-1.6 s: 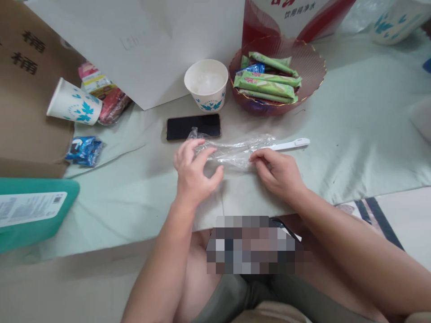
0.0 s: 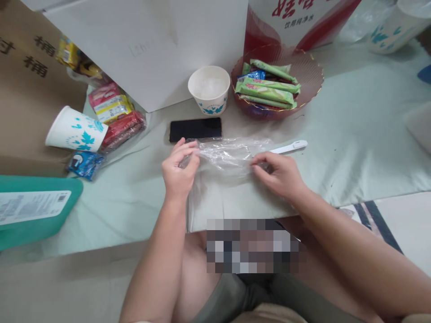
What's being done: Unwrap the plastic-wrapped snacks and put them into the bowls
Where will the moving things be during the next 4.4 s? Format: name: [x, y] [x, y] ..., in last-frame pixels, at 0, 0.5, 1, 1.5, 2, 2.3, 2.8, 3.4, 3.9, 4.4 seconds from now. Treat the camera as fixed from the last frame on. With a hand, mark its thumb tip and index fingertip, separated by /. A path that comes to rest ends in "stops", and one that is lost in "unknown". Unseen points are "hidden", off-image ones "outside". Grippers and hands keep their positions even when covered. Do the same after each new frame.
clear plastic wrap: [230, 155] [234, 149] [231, 157] [230, 160] [227, 170] [220, 191] [246, 135] [230, 148] [237, 144] [251, 185]
left hand: [197, 153]/[200, 153] [198, 153]/[194, 149] [190, 156]/[189, 151] [202, 163]/[208, 163] [207, 162]/[210, 157] [214, 158]/[216, 160] [213, 158]/[231, 154] [248, 167]/[250, 161] [246, 167]/[244, 155] [237, 168]/[239, 167]
right hand: [255, 168]/[252, 162] [263, 151]/[266, 153] [270, 151]/[272, 138] [236, 184]/[228, 172] [243, 175]/[238, 178] [242, 181]/[240, 184] [250, 156]/[254, 158] [239, 165]/[238, 160] [244, 159]/[238, 155] [252, 162]/[254, 161]

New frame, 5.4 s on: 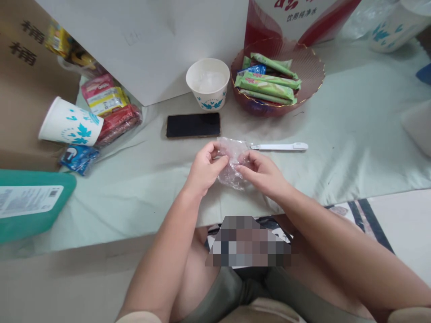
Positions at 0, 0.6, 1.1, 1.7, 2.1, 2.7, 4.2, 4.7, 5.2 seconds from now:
clear plastic wrap: [232, 161] [233, 161] [239, 150] [229, 142] [225, 139] [201, 117] [217, 81] [210, 82] [210, 85]
left hand: [232, 158]/[228, 150] [229, 154]/[228, 147] [247, 163]/[238, 159] [232, 152]/[223, 151] [229, 144]/[215, 145] [215, 131]/[194, 130] [232, 48]/[218, 52] [216, 86]/[217, 82] [163, 159]/[145, 180]
right hand: [234, 168]/[240, 164] [235, 167]/[238, 163] [239, 163]/[241, 162] [231, 162]/[238, 171] [235, 155]/[256, 170] [233, 153]/[245, 164] [267, 129]/[265, 131] [257, 130]/[255, 132] [207, 179]/[209, 178]

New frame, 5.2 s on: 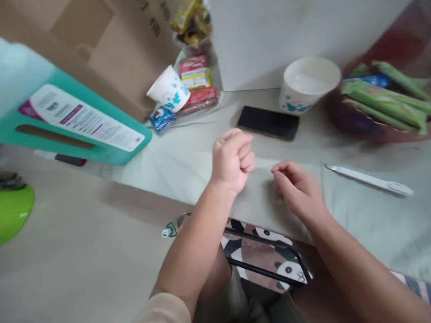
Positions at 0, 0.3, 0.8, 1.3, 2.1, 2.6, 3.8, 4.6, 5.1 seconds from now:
clear plastic wrap: [199, 102] [199, 102] [196, 106] [249, 125] [315, 136] [332, 150] [314, 154] [330, 162] [318, 162]
bunch of red snack bars: [199, 100] [199, 100] [197, 105] [250, 125] [311, 138] [325, 153] [311, 156] [328, 164] [316, 164]
white utility knife: [369, 180] [369, 180] [369, 180] [369, 180] [362, 168] [361, 166] [405, 182] stops
left hand: [252, 139]/[226, 152] [215, 128]/[200, 147] [195, 120]/[188, 142] [190, 117]/[188, 142] [325, 132]/[304, 122] [338, 152]/[317, 140] [303, 153]/[299, 139] [298, 153]/[302, 155] [281, 158]/[284, 159]
right hand: [273, 175]/[272, 176] [240, 152]/[238, 150] [208, 116]/[198, 96] [252, 137]/[252, 127] [363, 174]/[357, 173] [362, 174]/[339, 174] [320, 175]/[328, 154] [386, 177]/[373, 175] [331, 188]/[329, 189]

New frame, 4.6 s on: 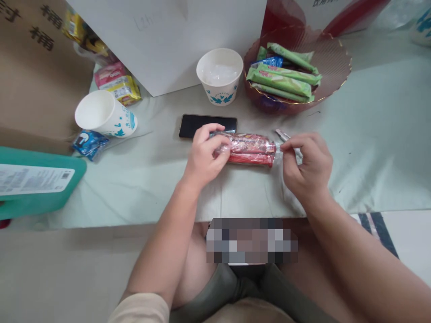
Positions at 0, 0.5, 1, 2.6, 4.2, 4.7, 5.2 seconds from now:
clear plastic wrap: [249, 149] [242, 151] [236, 162] [232, 146] [234, 172] [231, 167] [230, 173]
bunch of red snack bars: [249, 151] [243, 151] [243, 151] [268, 137] [270, 146] stops
left hand: [225, 148]/[230, 148] [213, 157]/[216, 157] [214, 149]/[197, 168] [223, 139]/[241, 147] [235, 155]/[224, 156] [227, 149]/[215, 155] [225, 146]/[213, 156]
right hand: [290, 150]/[280, 152] [257, 171]/[260, 171] [262, 163]/[266, 173] [238, 165]/[251, 131] [246, 150]/[253, 149] [246, 147]/[253, 141] [247, 150]/[250, 143]

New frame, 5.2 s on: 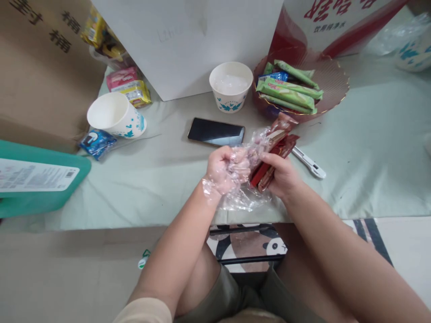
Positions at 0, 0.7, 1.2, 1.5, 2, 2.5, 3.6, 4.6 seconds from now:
clear plastic wrap: [241, 175] [210, 163] [212, 171] [209, 172] [206, 167] [205, 159] [224, 165] [254, 157]
bunch of red snack bars: [275, 151] [297, 148] [327, 23] [294, 74] stops
left hand: [236, 150]/[224, 159] [191, 134]/[189, 156] [191, 136]/[188, 159] [189, 136]/[186, 158] [188, 137]/[183, 159] [188, 141]/[183, 158] [195, 189]/[191, 175] [221, 159]/[214, 154]
right hand: [259, 153]/[260, 148] [297, 138]/[290, 135] [291, 76]/[315, 49] [277, 93]/[290, 58] [234, 196]/[231, 188] [243, 181]/[242, 185] [276, 160]/[283, 166] [294, 151]/[301, 148]

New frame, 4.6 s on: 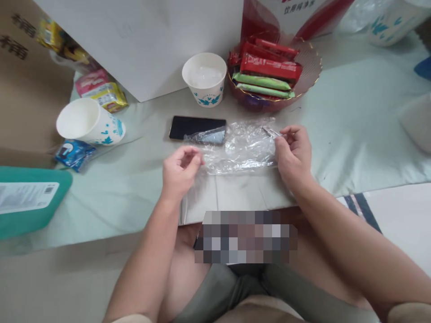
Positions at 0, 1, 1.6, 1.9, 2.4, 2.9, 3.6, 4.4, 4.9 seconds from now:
clear plastic wrap: [237, 151] [235, 151] [225, 172] [225, 189] [230, 188] [230, 167] [229, 178] [229, 172] [225, 172]
left hand: [204, 156]/[197, 153] [190, 151]/[186, 145] [183, 146]/[183, 149] [187, 148]/[187, 151] [212, 162]/[229, 156] [231, 157]/[224, 154] [211, 155]/[208, 157] [219, 160]/[211, 147] [217, 154]/[209, 152]
right hand: [275, 140]/[281, 136] [262, 157]/[260, 143] [234, 222]/[226, 202] [223, 228]/[227, 229] [238, 146]/[245, 155] [248, 165]/[251, 161] [253, 153]/[251, 156] [242, 156]/[247, 146] [237, 164]/[238, 149]

